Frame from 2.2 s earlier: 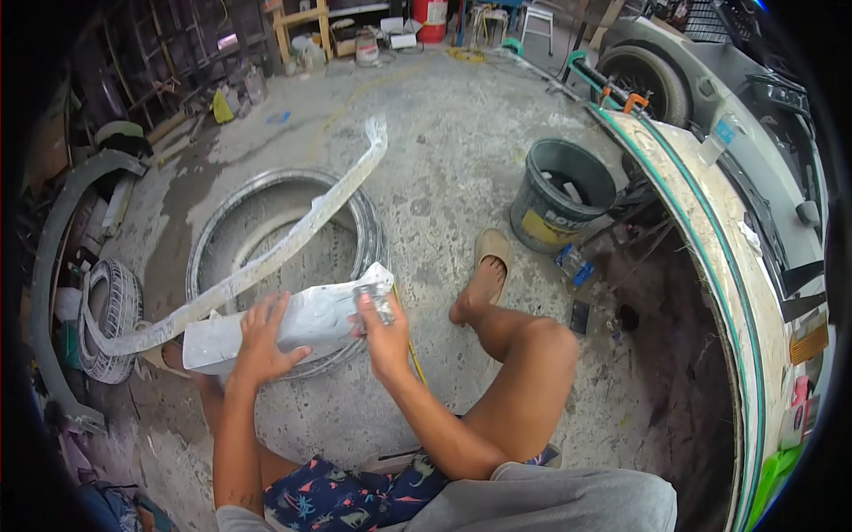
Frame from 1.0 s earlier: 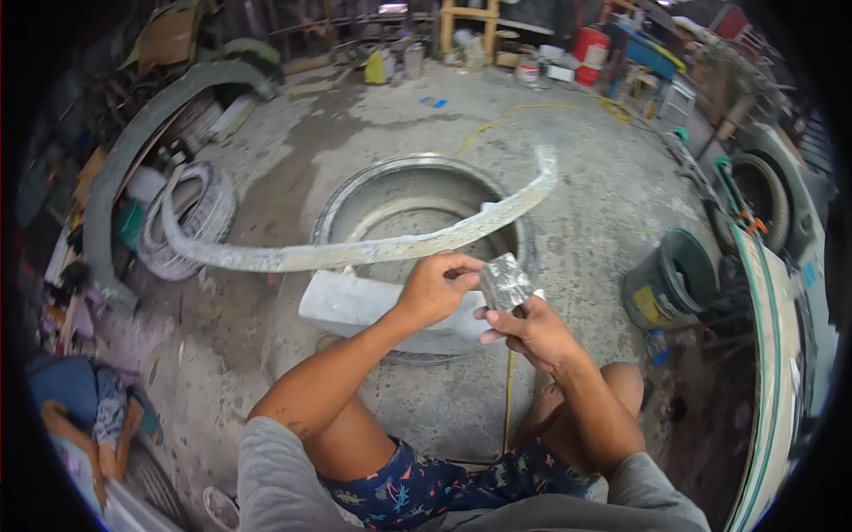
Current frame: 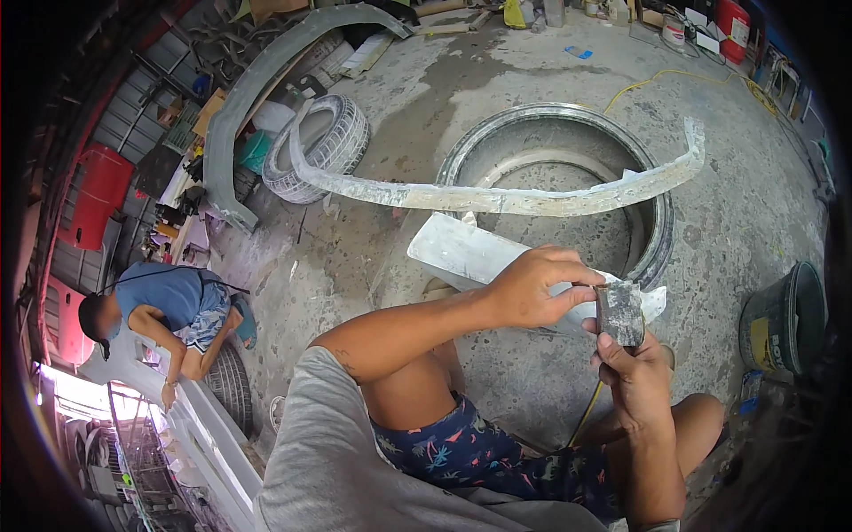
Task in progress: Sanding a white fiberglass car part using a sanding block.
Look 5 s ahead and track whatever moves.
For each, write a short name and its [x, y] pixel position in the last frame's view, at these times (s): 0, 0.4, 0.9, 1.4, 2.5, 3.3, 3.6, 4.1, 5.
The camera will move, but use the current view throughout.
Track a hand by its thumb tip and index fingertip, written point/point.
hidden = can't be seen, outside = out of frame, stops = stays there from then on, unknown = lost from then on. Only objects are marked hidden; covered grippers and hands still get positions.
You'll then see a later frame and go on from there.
white fiberglass car part: [513, 266] [513, 266] [513, 266] [513, 266] [523, 272] [531, 275] [528, 279] stops
gray sandpaper sanding block: [619, 314] [619, 316] [613, 337] [588, 348] [590, 372] [666, 329] [669, 300] hidden hidden
left hand: [586, 298]/[600, 281] [594, 314]/[599, 285] [591, 336]/[588, 316] [549, 340]/[566, 312] [570, 316]/[597, 270] [605, 305]/[585, 264] [612, 308]/[584, 263] stops
right hand: [602, 336]/[600, 315] [602, 335]/[608, 297] [590, 353]/[599, 329] [580, 365]/[585, 347] [582, 392]/[587, 374] [655, 324]/[663, 320] [655, 299]/[665, 296] [642, 302]/[645, 305] [706, 253]/[706, 271]

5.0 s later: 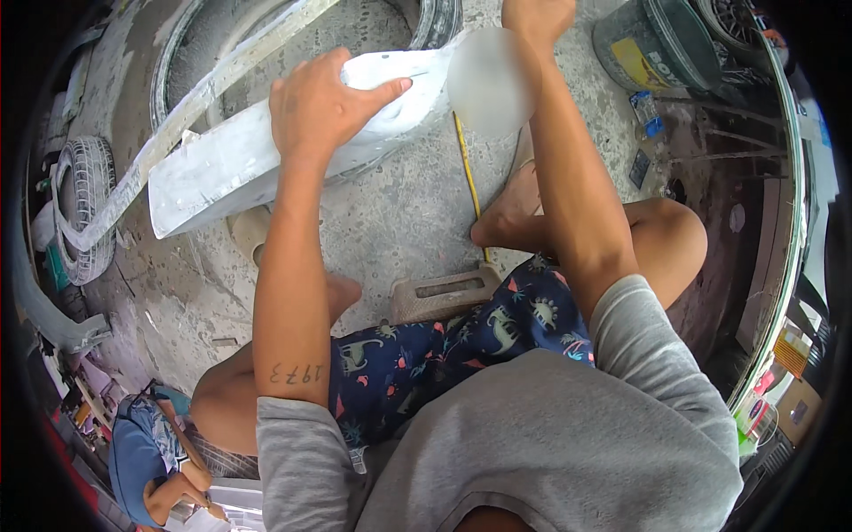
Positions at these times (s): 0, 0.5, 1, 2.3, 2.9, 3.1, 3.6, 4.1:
white fiberglass car part: [319, 133] [326, 125] [325, 125] [366, 103] [361, 111] [379, 94] [354, 104] [362, 106]
gray sandpaper sanding block: hidden hidden [483, 23] [458, 44] [491, 44] [502, 44] [455, 44] [524, 24]
left hand: [408, 89]/[344, 67] [407, 91]/[337, 60] [411, 86]/[346, 63] [369, 89]/[315, 107] [372, 95]/[318, 108] [390, 129]/[345, 62] [382, 127]/[327, 112] [382, 126]/[328, 107]
right hand: outside [447, 34]/[463, 48] [461, 15]/[473, 27] [434, 28]/[451, 27] outside/[508, 2] [484, 29]/[496, 42] [430, 50]/[444, 46] outside/[507, 13]

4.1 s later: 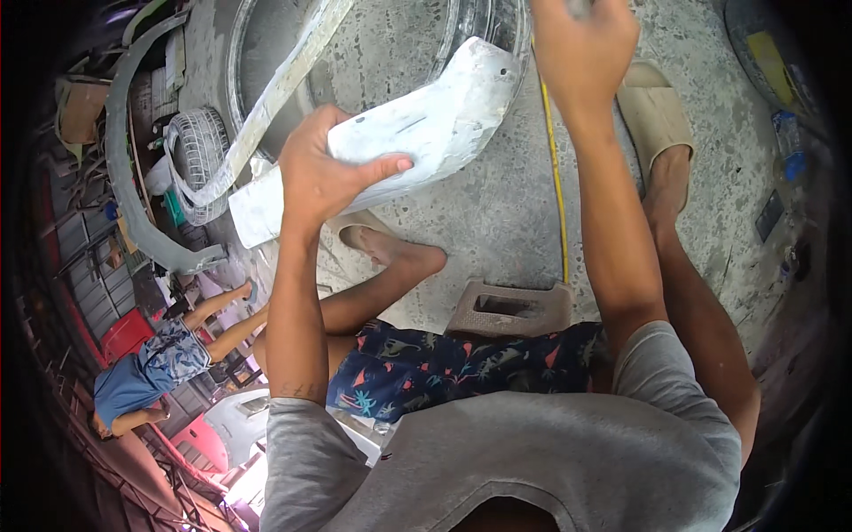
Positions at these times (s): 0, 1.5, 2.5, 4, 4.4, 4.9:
white fiberglass car part: [370, 153] [354, 164] [352, 163] [363, 154] [357, 172] [362, 174]
gray sandpaper sanding block: [579, 8] [508, 117] [524, 114] [559, 15] [590, 118] [595, 160]
left hand: [406, 164]/[354, 141] [367, 83]/[343, 72] [360, 94]/[337, 92] [377, 91]/[341, 68] [378, 121]/[339, 101] [386, 140]/[339, 132]
right hand: outside [490, 84]/[512, 95] [493, 124]/[515, 104] outside [604, 127]/[528, 44] [608, 173]/[544, 76]

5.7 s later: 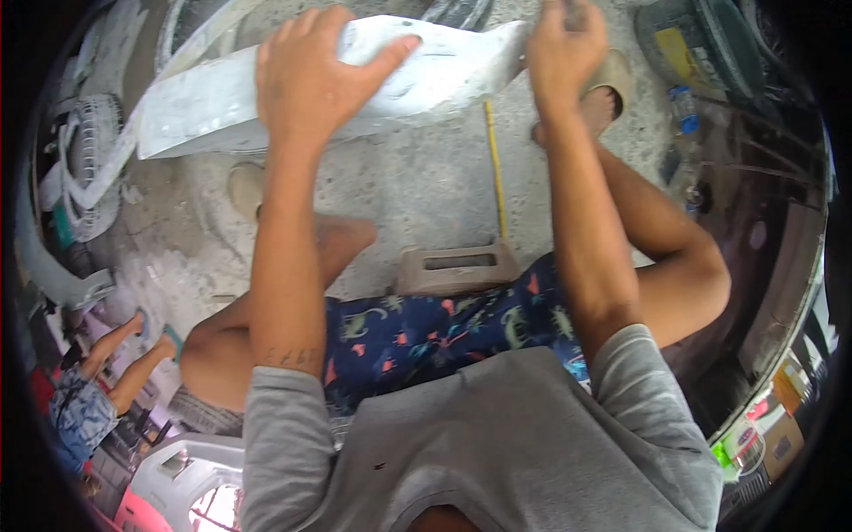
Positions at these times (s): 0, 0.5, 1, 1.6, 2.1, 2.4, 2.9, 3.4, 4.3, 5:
white fiberglass car part: [339, 86] [334, 77] [367, 86] [373, 96] [365, 98] [370, 96] [367, 95] [364, 102] [369, 98] [356, 107]
gray sandpaper sanding block: [571, 16] [523, 82] [536, 33] [458, 62] [509, 0] [531, 12] [459, 64] [510, 27] [534, 11] [490, 39]
left hand: [405, 57]/[343, 26] [305, 125]/[324, 19] [384, 124]/[376, 38] [402, 115]/[391, 51] [405, 117]/[396, 51] [407, 111]/[392, 46] [403, 110]/[390, 47] [405, 115]/[390, 51] [409, 117]/[398, 54] [404, 115]/[388, 58]
right hand: [540, 7]/[549, 13] [512, 70]/[521, 70] [519, 20]/[531, 20] [468, 33]/[474, 41] outside/[500, 15] outside/[496, 19] [454, 26]/[468, 42] [473, 16]/[485, 37] [495, 3]/[506, 22] [469, 12]/[481, 39]

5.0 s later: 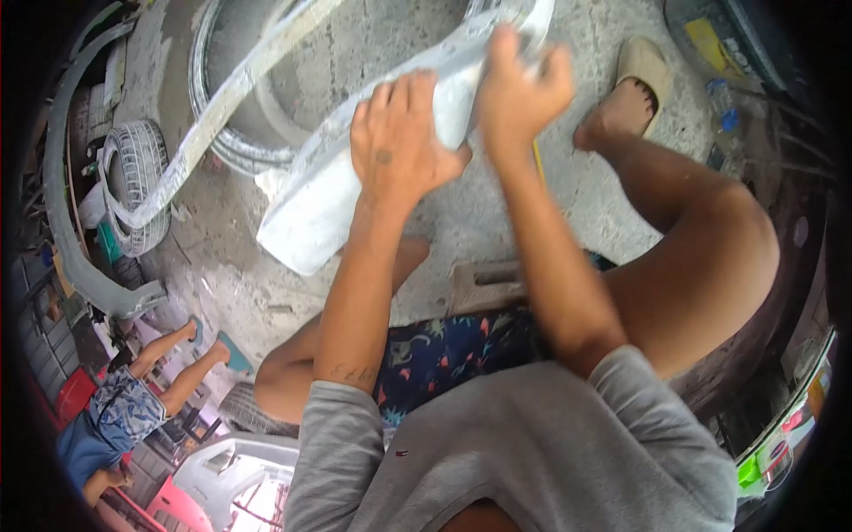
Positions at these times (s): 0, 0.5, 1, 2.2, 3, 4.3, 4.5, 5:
white fiberglass car part: [402, 133] [405, 134] [406, 134] [348, 101] [344, 107] [343, 117] [338, 120] [335, 121]
gray sandpaper sanding block: [530, 56] [561, 21] [610, 31] [633, 74] [451, 38] [425, 48] [451, 40] [409, 47]
left hand: [450, 138]/[429, 82] [459, 137]/[433, 73] [457, 141]/[433, 74] [521, 75]/outside [311, 59]/[287, 83] [321, 53]/[301, 84] stops
right hand: [506, 28]/[521, 56] [518, 9]/[533, 33] [588, 0]/[584, 15] [641, 50]/[632, 61] [425, 49]/[456, 6] [420, 68]/[404, 22] [445, 54]/[443, 23] [404, 50]/[409, 34]

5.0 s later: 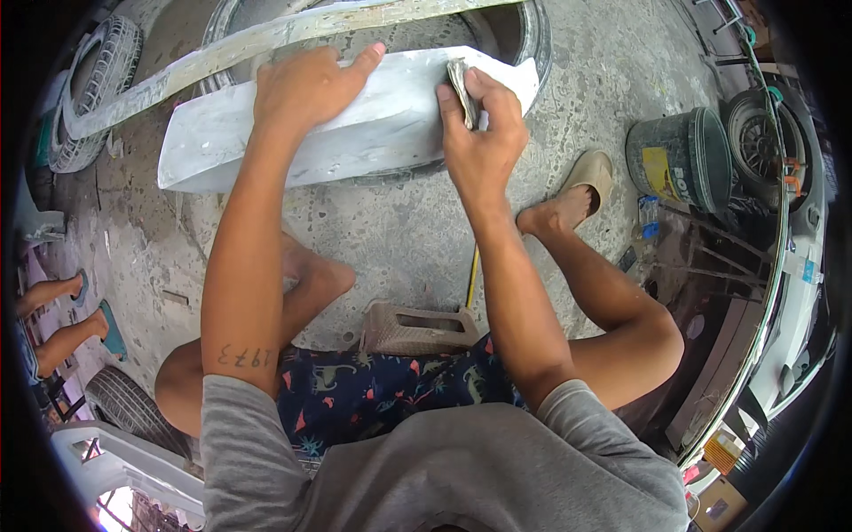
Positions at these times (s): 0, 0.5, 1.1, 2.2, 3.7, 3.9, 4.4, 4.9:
white fiberglass car part: [346, 120] [343, 129] [339, 131] [345, 124] [345, 130] [359, 118] [355, 115] [312, 135]
gray sandpaper sanding block: [463, 92] [458, 107] [466, 95] [486, 59] [475, 79] [513, 36] [580, 106] [606, 162]
left hand: [380, 53]/[327, 69] [388, 56]/[332, 68] [391, 61]/[334, 63] [402, 51]/[343, 56] [381, 56]/[330, 62] [388, 49]/[340, 56] [377, 142]/[354, 53] [274, 155]/[335, 80]
right hand: [457, 92]/[471, 82] [454, 77]/[468, 86] [450, 68]/[472, 98] [469, 43]/[490, 70] [454, 63]/[473, 87] [482, 24]/[501, 41] [577, 92]/[574, 96] [607, 139]/[604, 134]

